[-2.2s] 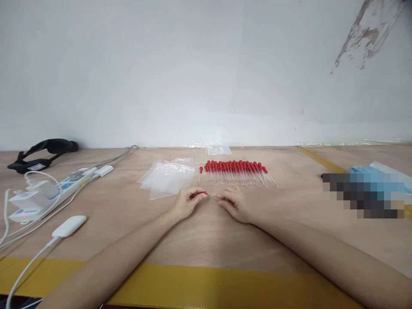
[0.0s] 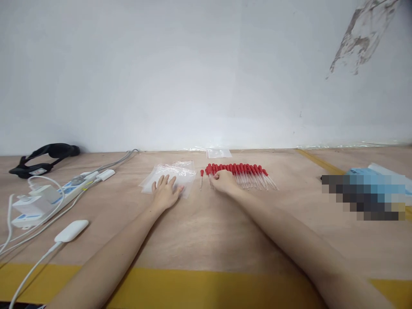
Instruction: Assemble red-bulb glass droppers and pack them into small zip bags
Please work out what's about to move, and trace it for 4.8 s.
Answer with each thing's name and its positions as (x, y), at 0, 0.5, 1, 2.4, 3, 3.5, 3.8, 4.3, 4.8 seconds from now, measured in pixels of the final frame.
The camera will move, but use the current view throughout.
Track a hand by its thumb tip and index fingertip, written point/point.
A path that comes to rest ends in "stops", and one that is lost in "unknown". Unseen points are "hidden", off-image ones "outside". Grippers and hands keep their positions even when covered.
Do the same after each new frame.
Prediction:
red-bulb glass dropper: (210, 179) hidden hidden (206, 177) (206, 177) (206, 177) (206, 177) (203, 176) (196, 189)
small clear zip bag: (171, 183) (171, 183) (210, 190) (225, 210) (227, 208) (226, 204) stops
left hand: (182, 185)/(176, 178) (179, 186)/(178, 182) (204, 197)/(204, 190) (209, 216)/(215, 219) (217, 216)/(226, 207) (204, 200)/(204, 203) (200, 177)/(199, 176) (203, 180)/(202, 173) (200, 191)/(188, 179)
right hand: (212, 178)/(215, 185) (205, 177)/(209, 182) (213, 194)/(214, 194) (234, 222)/(222, 197) (236, 218)/(226, 197) (237, 214)/(230, 192) stops

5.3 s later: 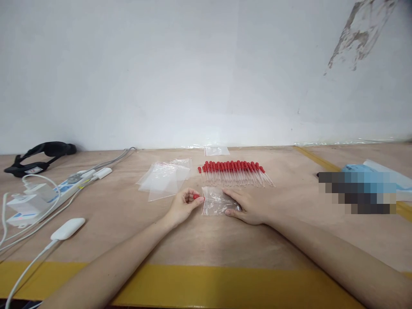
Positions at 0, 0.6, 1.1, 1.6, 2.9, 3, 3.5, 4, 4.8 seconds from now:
red-bulb glass dropper: (205, 199) (215, 205) (214, 206) (219, 210) stops
red-bulb glass dropper: (200, 176) (200, 176) (200, 176) (200, 176) (191, 171) (190, 171) (189, 196) (210, 204) (218, 202)
left hand: (205, 199)/(200, 197) (209, 207)/(209, 202) (201, 209)/(199, 207) (201, 211)/(203, 215) unknown
right hand: (228, 212)/(222, 190) (226, 215)/(220, 191) (243, 215)/(233, 193) (241, 217)/(230, 196) (238, 220)/(226, 200) stops

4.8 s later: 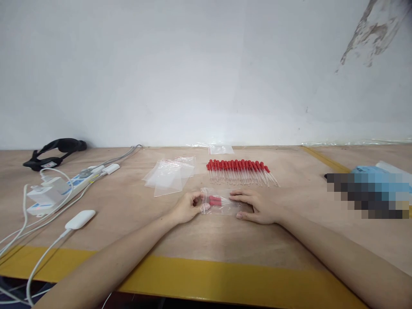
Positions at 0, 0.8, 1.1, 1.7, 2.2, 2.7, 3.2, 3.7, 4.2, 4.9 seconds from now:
red-bulb glass dropper: (209, 173) (210, 172) (209, 166) (189, 190) (209, 202) (218, 202) stops
red-bulb glass dropper: hidden hidden hidden hidden hidden hidden (210, 172) (210, 172) (202, 178) (189, 188)
left hand: (209, 205)/(208, 201) (214, 162)/(211, 161) (206, 154)/(205, 156) (182, 183)/(179, 184) (201, 204)/(198, 200) (210, 206)/(204, 204) (205, 207)/(207, 205) (211, 168)/(208, 165) unknown

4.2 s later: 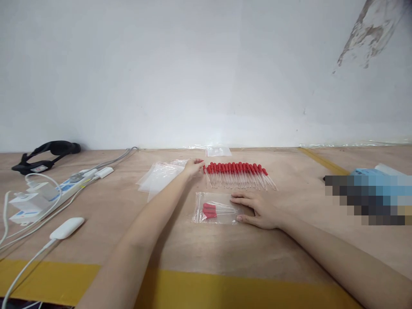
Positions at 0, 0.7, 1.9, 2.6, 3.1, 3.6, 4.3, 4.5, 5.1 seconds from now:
red-bulb glass dropper: (198, 182) (184, 193) (214, 204) stops
red-bulb glass dropper: hidden (206, 176) (206, 176) (206, 176) (204, 174) (179, 192) (195, 198) (198, 197) (198, 194)

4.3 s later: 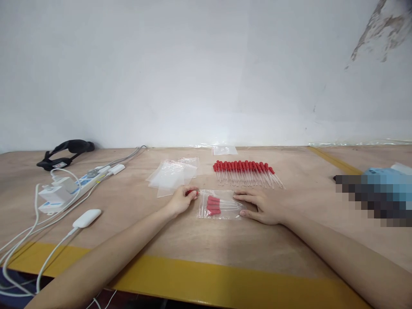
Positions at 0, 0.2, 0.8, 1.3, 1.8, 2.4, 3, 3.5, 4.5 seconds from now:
red-bulb glass dropper: (202, 194) (204, 193) (204, 191) (210, 193) (212, 194) (214, 193) (214, 194) (213, 195) (220, 197)
left hand: (199, 193)/(199, 189) (198, 192)/(198, 183) (203, 193)/(198, 188) (207, 199)/(202, 196) (206, 199)/(204, 198) (208, 201)/(212, 198) (204, 194)/(205, 192) (201, 191)/(202, 192) (210, 195)/(209, 193)

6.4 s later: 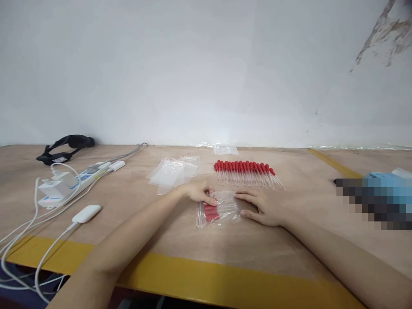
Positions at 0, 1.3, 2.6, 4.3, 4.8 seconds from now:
small clear zip bag: (218, 209) (200, 170) stops
small clear zip bag: hidden (170, 175) (234, 215) (234, 206) (234, 205)
left hand: (217, 205)/(209, 200) (175, 179)/(170, 178) (218, 193)/(223, 191) (220, 162)/(217, 160) (217, 151)/(215, 154)
right hand: (244, 213)/(234, 197) (243, 211)/(235, 197) (245, 205)/(233, 210) (244, 209)/(235, 195) (243, 210)/(236, 195)

